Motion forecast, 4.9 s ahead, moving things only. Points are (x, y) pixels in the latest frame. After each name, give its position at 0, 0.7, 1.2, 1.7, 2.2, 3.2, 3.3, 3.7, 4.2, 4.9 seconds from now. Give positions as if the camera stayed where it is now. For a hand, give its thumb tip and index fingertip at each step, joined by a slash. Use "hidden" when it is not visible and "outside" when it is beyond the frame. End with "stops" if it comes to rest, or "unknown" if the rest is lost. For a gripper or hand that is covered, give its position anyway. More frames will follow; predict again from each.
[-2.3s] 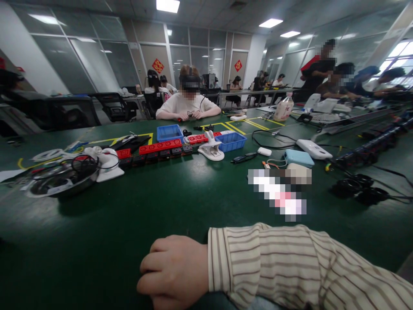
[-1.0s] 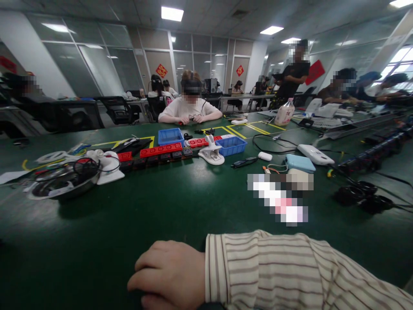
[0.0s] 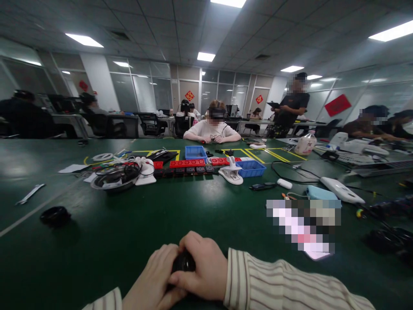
black round camera lens: (184, 263) (174, 285) (172, 271) (184, 273) (181, 273) (175, 275) (186, 284) (187, 279) (186, 292) (181, 282)
left hand: (187, 282)/(187, 258) (180, 300)/(184, 259) (179, 298)/(196, 259) (186, 289)/(191, 261) (185, 291)/(198, 255) (189, 305)/(197, 257) outside/(198, 248) (186, 297)/(194, 263) outside/(199, 250) (185, 300)/(196, 264)
right hand: (167, 282)/(179, 255) (172, 301)/(162, 271) (183, 301)/(177, 300) (169, 290)/(180, 263) (194, 294)/(171, 288) (191, 309)/(181, 308) (188, 309)/(176, 284) (181, 293)/(176, 272) outside/(172, 291) (193, 297)/(177, 293)

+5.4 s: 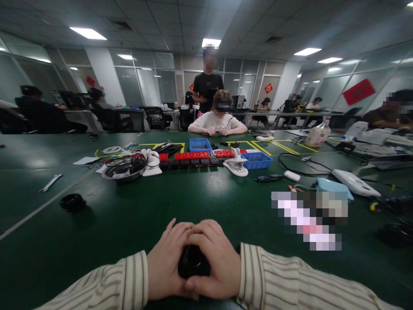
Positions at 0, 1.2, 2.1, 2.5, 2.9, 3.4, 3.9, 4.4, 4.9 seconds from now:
black round camera lens: (194, 262) (192, 262) (192, 262) (180, 261) (190, 268) (180, 262) (192, 262) (180, 262) (193, 257)
left hand: (199, 293)/(201, 235) (198, 284)/(194, 248) (196, 286)/(198, 249) (192, 295)/(201, 255) (190, 304)/(205, 237) (193, 287)/(198, 255) (197, 292)/(200, 244) (196, 289)/(199, 250) (195, 281)/(200, 245)
right hand: (186, 294)/(183, 246) (181, 284)/(183, 249) (182, 286)/(185, 249) (197, 287)/(185, 291) (187, 298)/(178, 258) (190, 281)/(178, 283) (179, 298)/(184, 253) (196, 287)/(179, 291) (180, 279)/(183, 251)

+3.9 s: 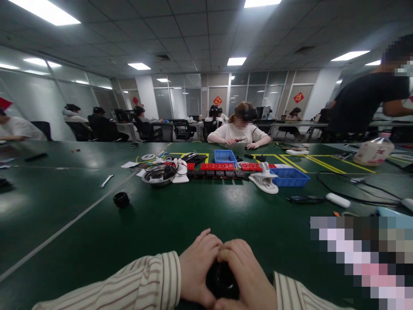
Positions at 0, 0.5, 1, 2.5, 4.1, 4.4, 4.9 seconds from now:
black round camera lens: (222, 279) (210, 276) (222, 274) (213, 277) (211, 273) (224, 281) (214, 279)
left hand: outside/(228, 261) outside/(227, 269) (224, 302)/(228, 263) (225, 307)/(228, 258) (226, 303)/(226, 267) (230, 308)/(228, 259) (221, 303)/(225, 275)
right hand: outside/(216, 268) (230, 309)/(212, 307) (213, 294)/(214, 265) (229, 300)/(212, 294) (229, 301)/(215, 307) (219, 305)/(212, 271) (225, 293)/(214, 289)

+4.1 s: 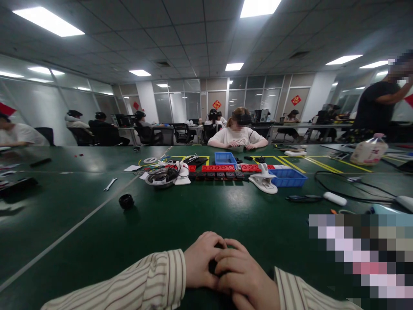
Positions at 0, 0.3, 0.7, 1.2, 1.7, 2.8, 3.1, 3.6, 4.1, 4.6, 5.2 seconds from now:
black round camera lens: (215, 266) (227, 273) (218, 272) (226, 269) (215, 265) (221, 229) (222, 227) (217, 234) (221, 230) (219, 234) (219, 234)
left hand: (229, 295)/(228, 262) (233, 299)/(230, 254) (224, 296)/(227, 269) (229, 298)/(231, 256) (228, 291)/(228, 259) (225, 243)/(223, 223) (229, 243)/(219, 226) (224, 245)/(219, 231) (225, 244)/(218, 230) (225, 252)/(221, 225) (223, 244)/(218, 233)
right hand: (232, 289)/(219, 295) (223, 291)/(216, 263) (228, 283)/(217, 279) (217, 284)/(216, 257) (231, 288)/(213, 282) (221, 232)/(216, 217) (217, 226)/(224, 220) (223, 234)/(213, 225) (218, 233)/(220, 225) (221, 240)/(215, 224) (218, 237)/(215, 230)

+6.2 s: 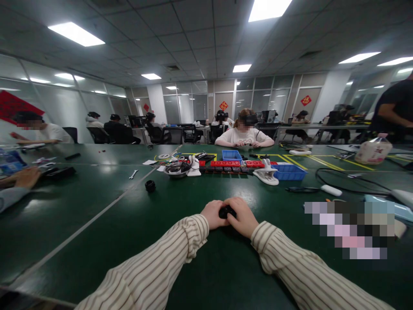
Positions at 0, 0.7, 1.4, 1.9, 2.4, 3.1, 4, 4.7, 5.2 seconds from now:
right hand: (230, 214)/(224, 207) (227, 208)/(228, 205) (226, 207)/(230, 200) (232, 212)/(222, 209) (225, 207)/(229, 200) (229, 211)/(222, 204) (231, 210)/(223, 210) (226, 209)/(228, 206) (227, 209)/(225, 199)

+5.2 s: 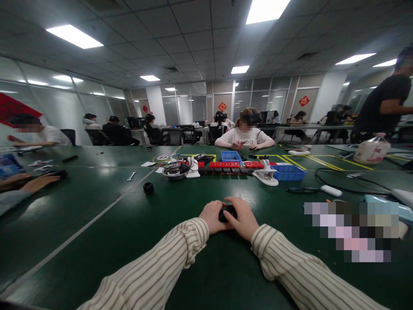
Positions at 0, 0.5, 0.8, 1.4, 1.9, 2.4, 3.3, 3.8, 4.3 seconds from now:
right hand: (226, 212)/(224, 202) (225, 212)/(226, 208) (229, 215)/(222, 210) (224, 210)/(226, 207) (227, 213)/(223, 201) (227, 212)/(224, 210) (232, 215)/(223, 213) (226, 209)/(227, 208) (230, 215)/(223, 210)

